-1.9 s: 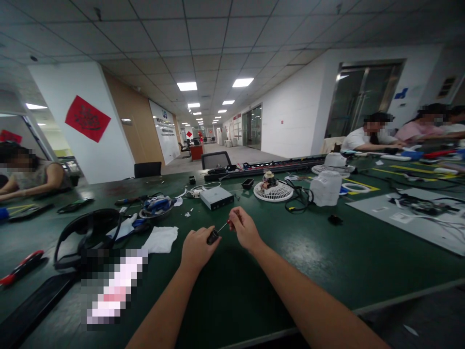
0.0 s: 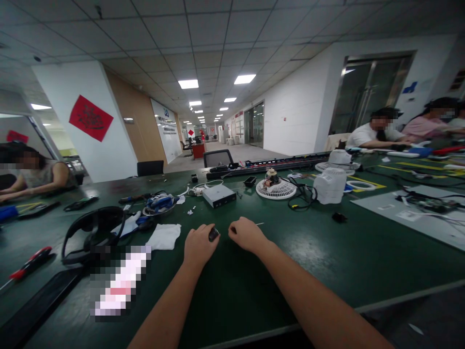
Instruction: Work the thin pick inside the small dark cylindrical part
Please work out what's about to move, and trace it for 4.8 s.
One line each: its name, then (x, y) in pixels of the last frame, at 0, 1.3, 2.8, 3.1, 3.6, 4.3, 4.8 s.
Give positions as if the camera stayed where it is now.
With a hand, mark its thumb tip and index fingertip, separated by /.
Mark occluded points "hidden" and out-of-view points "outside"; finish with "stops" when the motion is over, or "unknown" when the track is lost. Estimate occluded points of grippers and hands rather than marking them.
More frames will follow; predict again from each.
thin metal pick with red and black handle: (251, 226) (237, 221) (231, 218) stops
right hand: (228, 233)/(229, 237) (229, 220)/(227, 217) (235, 207)/(233, 213) stops

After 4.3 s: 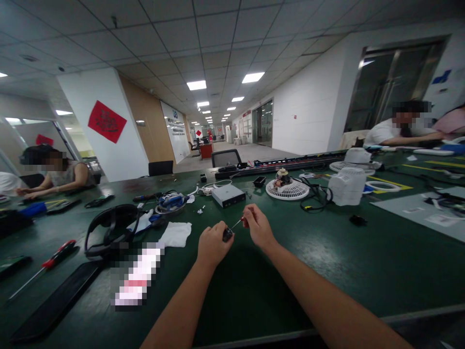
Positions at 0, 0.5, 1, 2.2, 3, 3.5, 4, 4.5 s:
small dark cylindrical part: (227, 235) (228, 235) hidden (227, 230) (234, 235) (230, 228) (212, 224) (195, 221)
thin metal pick with red and black handle: (241, 219) (242, 219) (247, 222) (242, 227) (244, 226) (246, 225) (250, 220) (251, 211)
left hand: (231, 235)/(227, 232) (231, 235)/(228, 232) (225, 236)/(231, 229) (232, 236)/(231, 226) (236, 242)/(237, 230) (230, 232)/(229, 222) (181, 225)/(175, 225) (198, 222)/(193, 215)
right hand: (246, 208)/(244, 214) (246, 209)/(244, 215) (239, 222)/(238, 222) (234, 229)/(230, 229) (235, 235)/(233, 231) (233, 226)/(235, 227) (239, 217)/(240, 225) (248, 210)/(243, 208)

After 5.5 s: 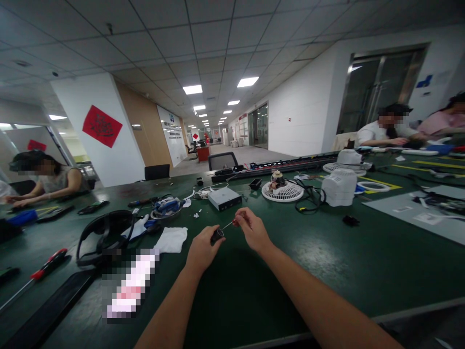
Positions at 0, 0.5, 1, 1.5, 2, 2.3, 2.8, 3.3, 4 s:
thin metal pick with red and black handle: (233, 222) (236, 221) (239, 221) (244, 219) (261, 233) (259, 232) (239, 234) stops
left hand: (222, 239)/(221, 227) (226, 239)/(224, 228) (226, 240)/(225, 227) (220, 244)/(227, 233) (217, 239)/(225, 232) (219, 242)/(222, 233) (222, 243)/(224, 233) stops
right hand: (236, 215)/(236, 218) (238, 213)/(238, 218) (242, 211)/(240, 217) (246, 209)/(245, 214) (235, 236)/(237, 235) (236, 238)/(238, 241) (229, 238)/(230, 239) (228, 237)/(227, 239) (228, 239)/(231, 237)

